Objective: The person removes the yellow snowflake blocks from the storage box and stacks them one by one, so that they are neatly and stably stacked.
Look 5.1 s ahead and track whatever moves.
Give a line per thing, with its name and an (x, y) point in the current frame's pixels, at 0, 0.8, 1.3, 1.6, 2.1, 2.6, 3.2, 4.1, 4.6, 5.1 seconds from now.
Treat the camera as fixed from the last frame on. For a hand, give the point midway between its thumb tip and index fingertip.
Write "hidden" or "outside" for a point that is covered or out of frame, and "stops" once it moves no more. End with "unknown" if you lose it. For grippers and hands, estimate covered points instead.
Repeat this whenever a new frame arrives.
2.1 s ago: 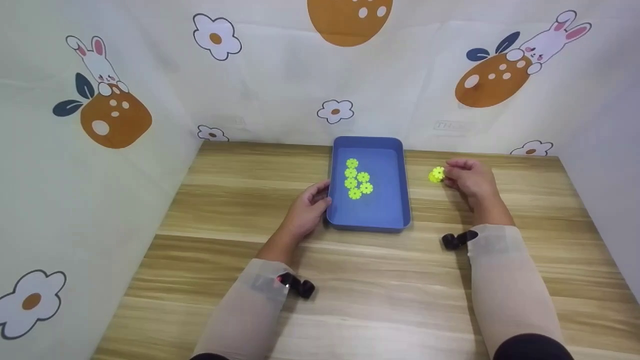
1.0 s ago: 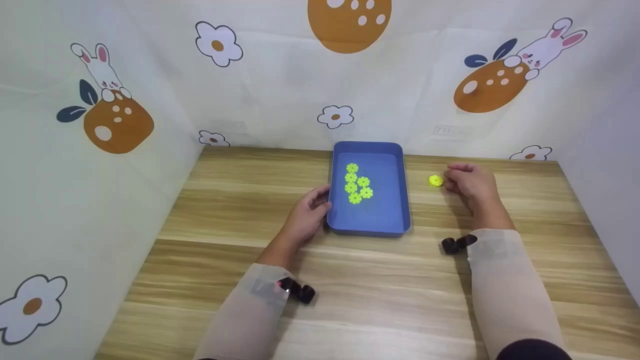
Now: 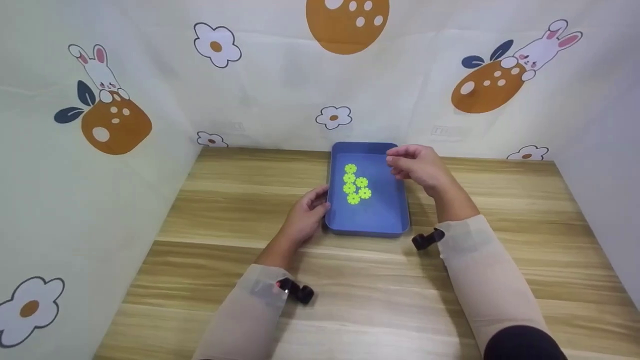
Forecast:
yellow snowflake block: (361, 182) (361, 182) (361, 182) (361, 182) (362, 183) (362, 181) (363, 174) (380, 153) (409, 160) (434, 166)
right hand: (382, 160) (361, 160) (357, 170) (358, 180) (359, 183) (359, 183) (358, 171) (381, 148) (411, 156) (436, 163)

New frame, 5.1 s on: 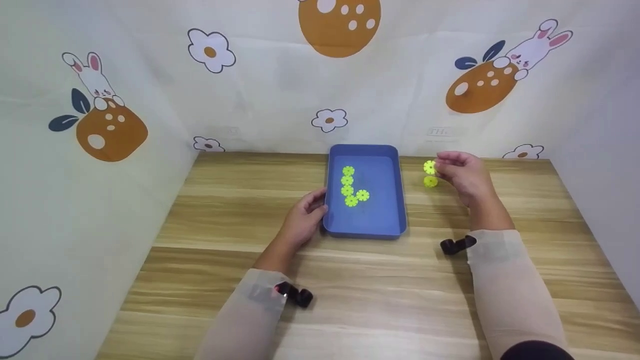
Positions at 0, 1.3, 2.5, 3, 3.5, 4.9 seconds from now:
yellow snowflake block: (430, 167) (431, 180) hidden hidden (432, 181) (432, 181)
right hand: (432, 164) (436, 176) (386, 173) (360, 177) (353, 180) (357, 192)

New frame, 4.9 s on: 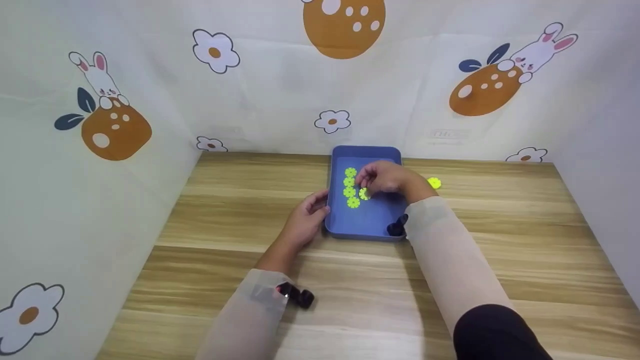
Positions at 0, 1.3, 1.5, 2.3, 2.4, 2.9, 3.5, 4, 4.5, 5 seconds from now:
yellow snowflake block: (364, 193) (390, 165) (401, 168) (440, 170) (440, 172) (437, 178) stops
right hand: (360, 194) (389, 160) (401, 162) (440, 166) (441, 168) (439, 176) (439, 179) (438, 181) (434, 170) (402, 165)

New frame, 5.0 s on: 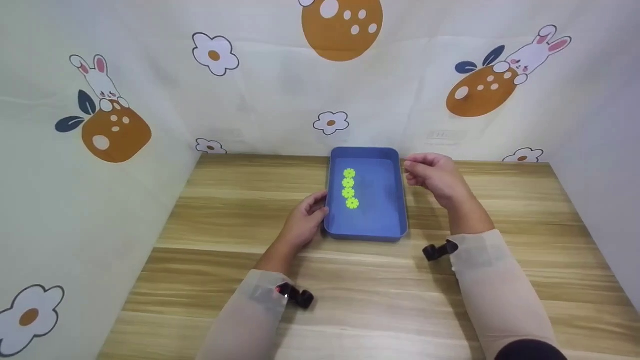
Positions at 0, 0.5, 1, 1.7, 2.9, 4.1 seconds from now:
right hand: (400, 166) (366, 156) (352, 157) (346, 167) (350, 175) (347, 175)

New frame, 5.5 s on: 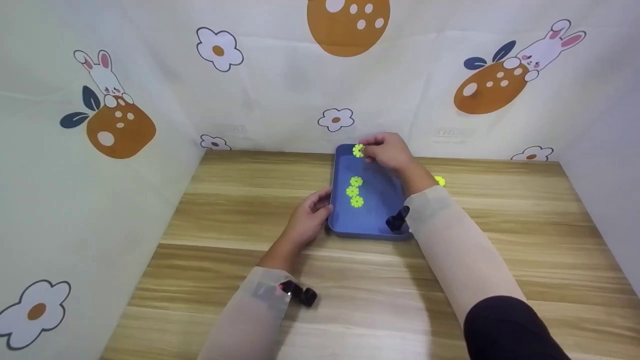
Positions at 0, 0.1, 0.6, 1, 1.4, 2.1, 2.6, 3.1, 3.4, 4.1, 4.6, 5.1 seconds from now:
yellow snowflake block: (359, 150) (362, 149) (395, 159) (420, 162) (438, 169) (441, 179) stops
right hand: (358, 151) (362, 149) (393, 157) (418, 160) (438, 165) (443, 176) (441, 179) (442, 178) (445, 175) (412, 163) (377, 155) (361, 154)

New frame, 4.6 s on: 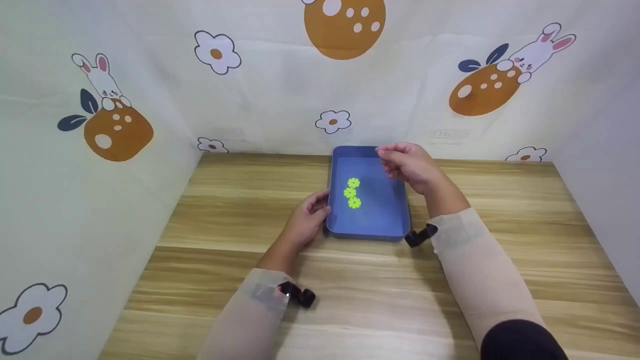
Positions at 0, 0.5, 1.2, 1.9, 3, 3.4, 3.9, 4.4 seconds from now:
yellow snowflake block: (354, 183) (354, 183) (354, 183) (354, 183) (357, 174) (357, 170) (358, 154) (391, 159)
right hand: (374, 156) (358, 155) (352, 170) (351, 185) (354, 177) (354, 170) (357, 154) (389, 156)

